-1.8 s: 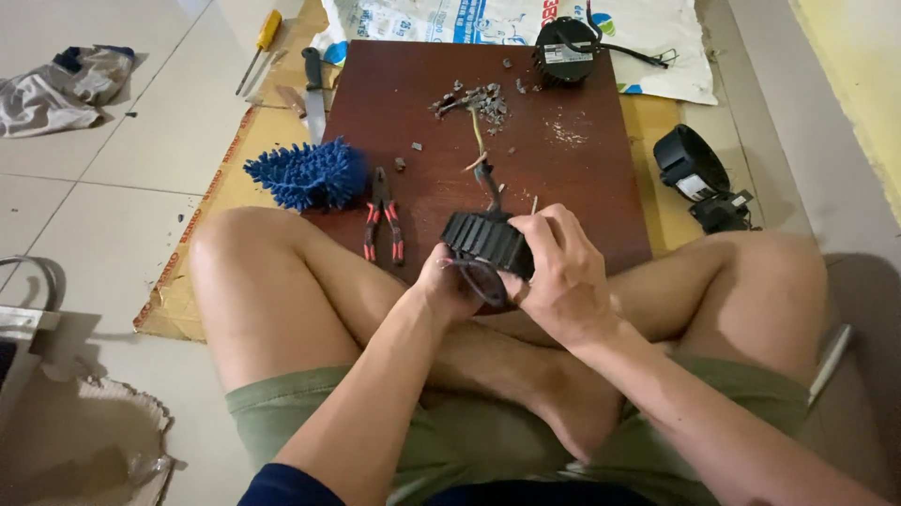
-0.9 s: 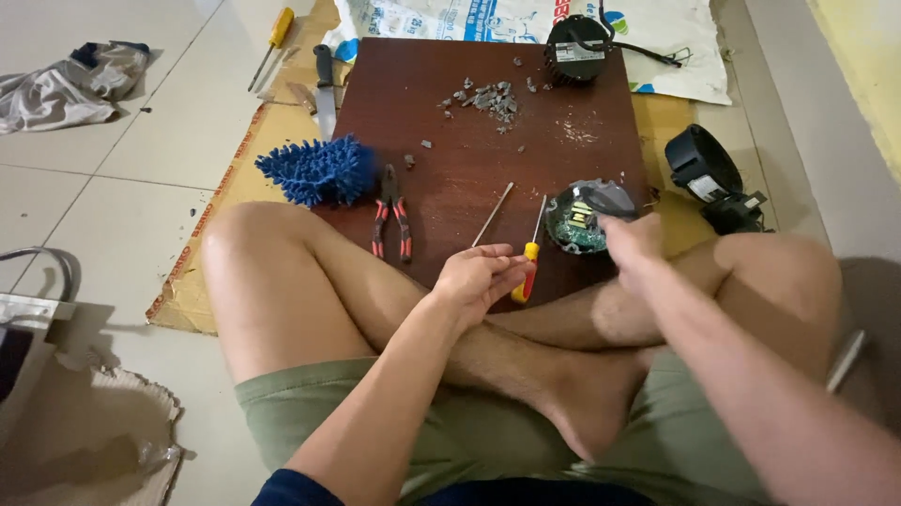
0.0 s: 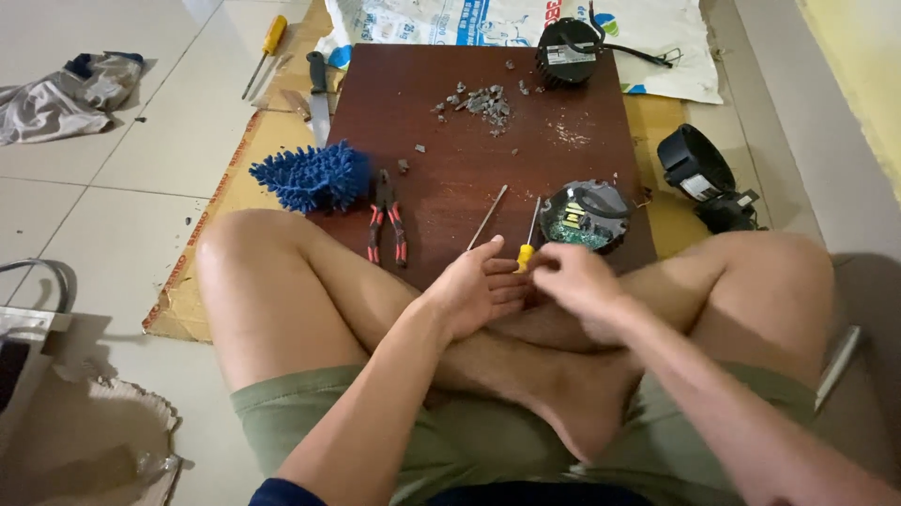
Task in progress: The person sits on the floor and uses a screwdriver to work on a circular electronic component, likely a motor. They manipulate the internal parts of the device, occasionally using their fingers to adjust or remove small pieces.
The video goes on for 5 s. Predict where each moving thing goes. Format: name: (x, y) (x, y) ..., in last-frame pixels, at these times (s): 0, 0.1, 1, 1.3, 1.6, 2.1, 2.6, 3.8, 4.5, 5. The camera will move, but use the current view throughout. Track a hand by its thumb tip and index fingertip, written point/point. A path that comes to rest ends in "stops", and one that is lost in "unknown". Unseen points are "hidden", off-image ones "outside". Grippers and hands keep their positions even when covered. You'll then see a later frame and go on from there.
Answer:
round black motor housing with exposed green circuit board: (583, 218) (583, 218) (582, 220) (583, 227) (568, 237) (563, 241) (564, 241) (559, 234) (560, 233) (553, 253)
yellow and red handled screwdriver: (527, 250) (527, 250) (526, 251) (502, 247) (476, 240) (475, 234) (464, 235) stops
dark-handled flat screwdriver: (476, 238) (476, 238) (476, 238) (476, 238) (476, 238) (446, 226) (448, 233) (494, 268) (499, 277) (485, 302)
left hand: (503, 233)/(513, 265) (499, 237)/(509, 262) (544, 307)/(535, 289) (529, 303)/(506, 293) (521, 295)/(490, 277) (473, 255)/(457, 238) (460, 259)/(446, 247) (497, 287)/(497, 271) (500, 294)/(507, 273) (497, 307)/(511, 289)
right hand: (534, 276)/(530, 268) (552, 263)/(545, 257) (577, 201)/(626, 202) (600, 225)/(630, 203) (585, 222)/(606, 209) (589, 203)/(597, 226) (566, 263)/(592, 208) (582, 210)/(604, 217) (596, 176)/(607, 215) (567, 216)/(575, 236)

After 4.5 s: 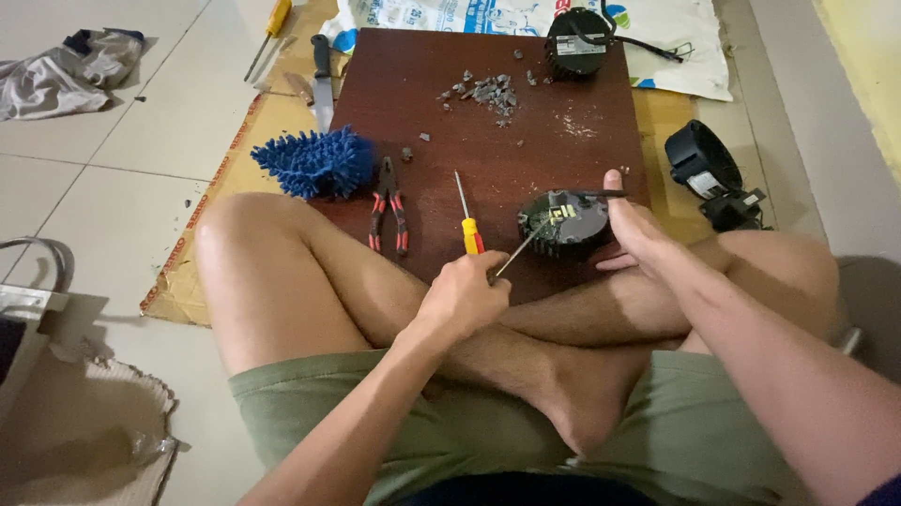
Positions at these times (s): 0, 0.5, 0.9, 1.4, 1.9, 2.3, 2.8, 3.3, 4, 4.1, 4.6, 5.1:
round black motor housing with exposed green circuit board: (565, 226) (557, 246) (555, 247) (562, 251) (559, 252) (552, 261) (554, 266) (561, 259) (559, 237) stops
dark-handled flat screwdriver: (504, 267) (491, 292) (501, 294) (521, 295) (503, 292) (498, 296) (499, 296) (552, 291) hidden hidden hidden (522, 288)
left hand: (503, 286)/(510, 264) (499, 298)/(514, 280) (504, 300)/(521, 284) (533, 301)/(547, 285) (509, 300)/(531, 284) (499, 302)/(515, 286) (505, 302)/(520, 290) (577, 303)/(580, 304) (574, 293)/(558, 280) (542, 291)/(549, 267) (536, 298)/(542, 274) (524, 301)/(534, 284)
right hand: (603, 168)/(612, 209) (572, 209)/(579, 229) (574, 206)/(577, 219) (573, 213)/(576, 231) (571, 212)/(567, 229) (558, 217)/(564, 235) (553, 223)/(562, 238) (559, 218)/(564, 234) (569, 224)/(597, 216) (549, 238)/(593, 199) (577, 219)/(596, 221) (570, 216)/(584, 213)

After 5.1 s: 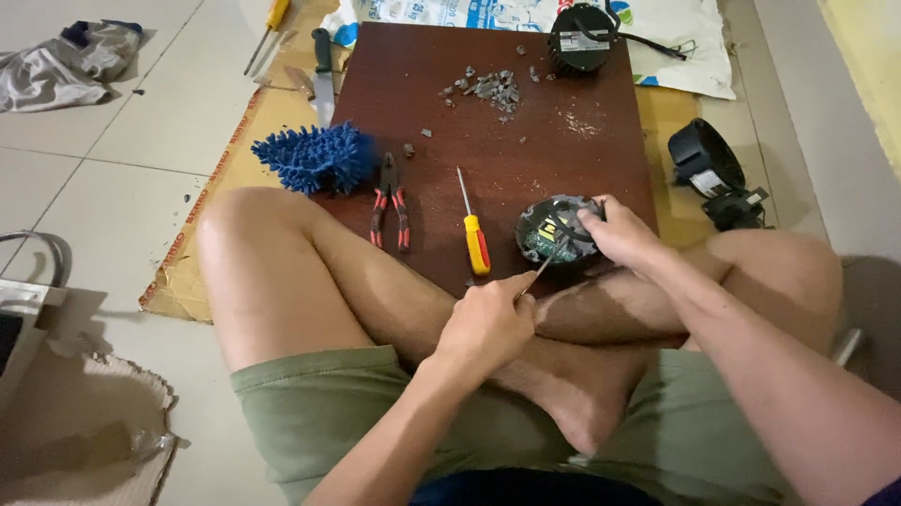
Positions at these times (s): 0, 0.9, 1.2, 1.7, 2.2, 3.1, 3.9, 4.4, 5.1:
dark-handled flat screwdriver: (527, 285) hidden hidden hidden (541, 272) (504, 280) (516, 283) (511, 294) (521, 292)
left hand: (529, 299)/(538, 282) (531, 298)/(552, 295) (550, 314)/(555, 302) (555, 330)/(554, 288) (547, 270)/(552, 253) (511, 305)/(508, 271) (506, 290)/(523, 284) (497, 298)/(512, 295) (500, 299)/(510, 308)
right hand: (574, 214)/(588, 211) (571, 212)/(573, 209) (572, 213)/(572, 212) (578, 216)/(581, 216) (582, 206)/(586, 211) (584, 178)/(608, 199) (582, 208)/(617, 210) (551, 230)/(585, 212) (561, 227)/(572, 210)

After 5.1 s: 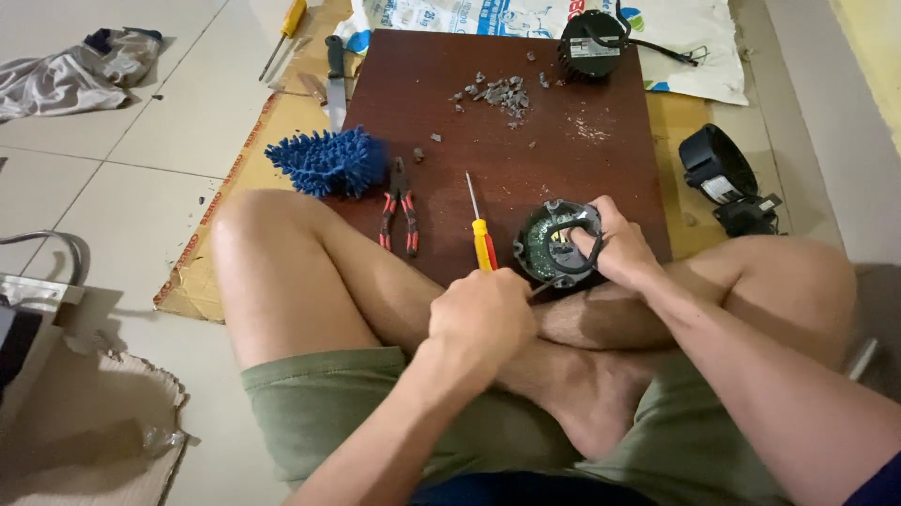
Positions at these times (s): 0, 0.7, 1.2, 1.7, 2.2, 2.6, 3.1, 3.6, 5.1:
round black motor housing with exposed green circuit board: (560, 245) (577, 236) (575, 233) (587, 226) (590, 227) (590, 225) (596, 217) (597, 219) (579, 218)
dark-handled flat screwdriver: (528, 295) (556, 276) (542, 289) (571, 279) (562, 276) (559, 274) (564, 258) (550, 263) (536, 275)
left hand: (507, 302)/(517, 312) (552, 301)/(554, 287) (522, 310)/(534, 305) (562, 323)/(567, 310) (552, 304)/(562, 276) (547, 310)/(553, 288) (549, 293)/(557, 266) (555, 271)/(558, 256) (534, 297)/(537, 276)
right hand: (569, 232)/(581, 215) (573, 224)/(600, 221) (588, 221)/(609, 211) (598, 211)/(619, 214) (590, 210)/(622, 214) (602, 212)/(626, 212) (612, 205)/(637, 209) (605, 211)/(632, 213) (586, 194)/(610, 208)

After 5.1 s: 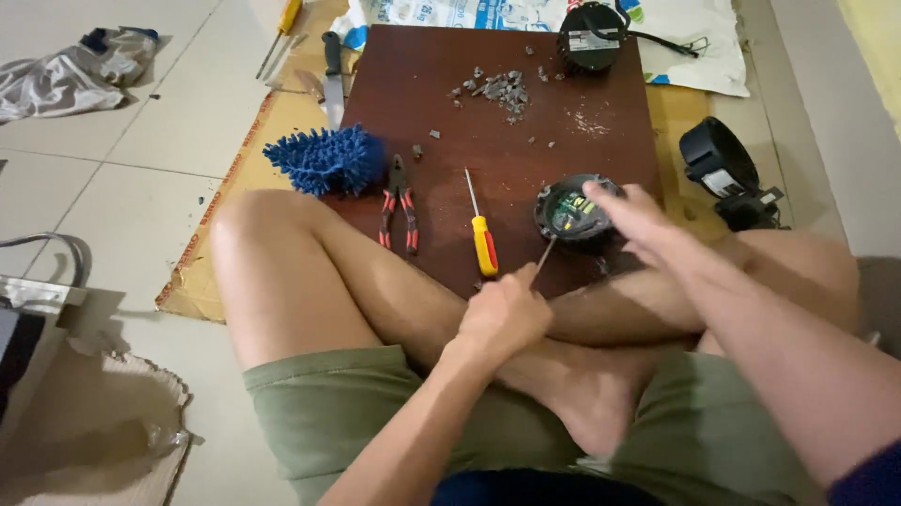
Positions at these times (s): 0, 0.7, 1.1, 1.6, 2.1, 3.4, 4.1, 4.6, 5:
round black motor housing with exposed green circuit board: (579, 214) (571, 231) (582, 232) (593, 223) (571, 247) (590, 226) (577, 237) stops
dark-handled flat screwdriver: (535, 273) (521, 277) (531, 270) (511, 266) (520, 278) (545, 279) (517, 288) (511, 292) (510, 292)
left hand: (534, 294)/(536, 273) (515, 291)/(525, 285) (527, 281)/(532, 284) (511, 285)/(511, 260) (518, 283)/(529, 268) (544, 290)/(556, 284) (507, 305)/(525, 293) stops
right hand: (585, 190)/(609, 204) (566, 205)/(590, 197) (590, 196)/(601, 190) (609, 197)/(628, 196) (571, 243)/(610, 219) (584, 236)/(622, 199) (566, 238)/(595, 208) (565, 243)/(588, 203) (564, 244)/(586, 204)

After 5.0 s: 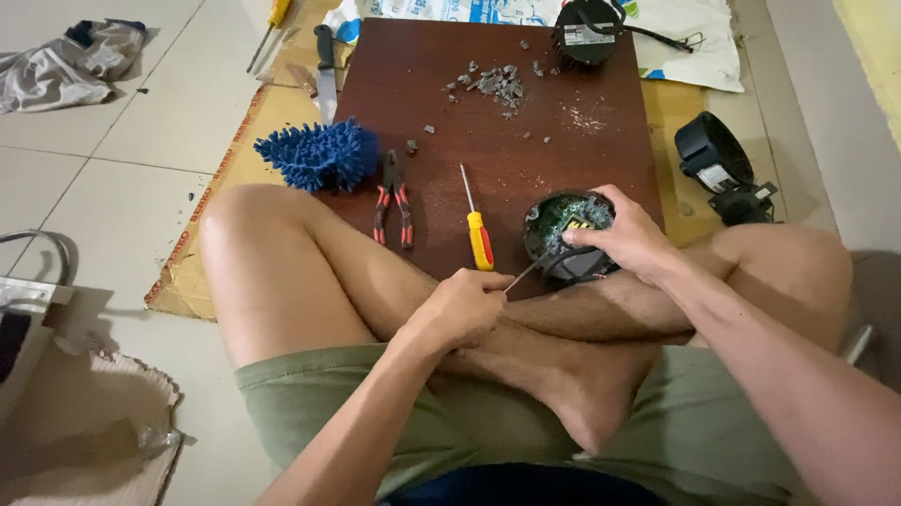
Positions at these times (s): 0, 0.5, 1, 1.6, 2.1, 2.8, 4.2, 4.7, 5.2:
round black motor housing with exposed green circuit board: (570, 236) (584, 229) (585, 225) (584, 230) (582, 230) (583, 228) (582, 226) (577, 234) (586, 229)
dark-handled flat screwdriver: (507, 288) (542, 279) (529, 286) (534, 291) (529, 287) (535, 286) (521, 271) (536, 276) (567, 297)
left hand: (506, 298)/(521, 285) (550, 319)/(541, 288) (524, 292)/(539, 281) (528, 305)/(540, 292) (523, 299)/(537, 284) (525, 306)/(539, 287) (521, 277)/(532, 267) (528, 292)/(535, 293) (578, 296)/(572, 283)
right hand: (561, 240)/(582, 199) (572, 230)/(597, 198) (579, 227)/(607, 191) (573, 229)/(604, 201) (583, 227)/(613, 204) (579, 224)/(608, 204) (577, 219)/(610, 207) (570, 228)/(587, 210) (578, 219)/(614, 202)

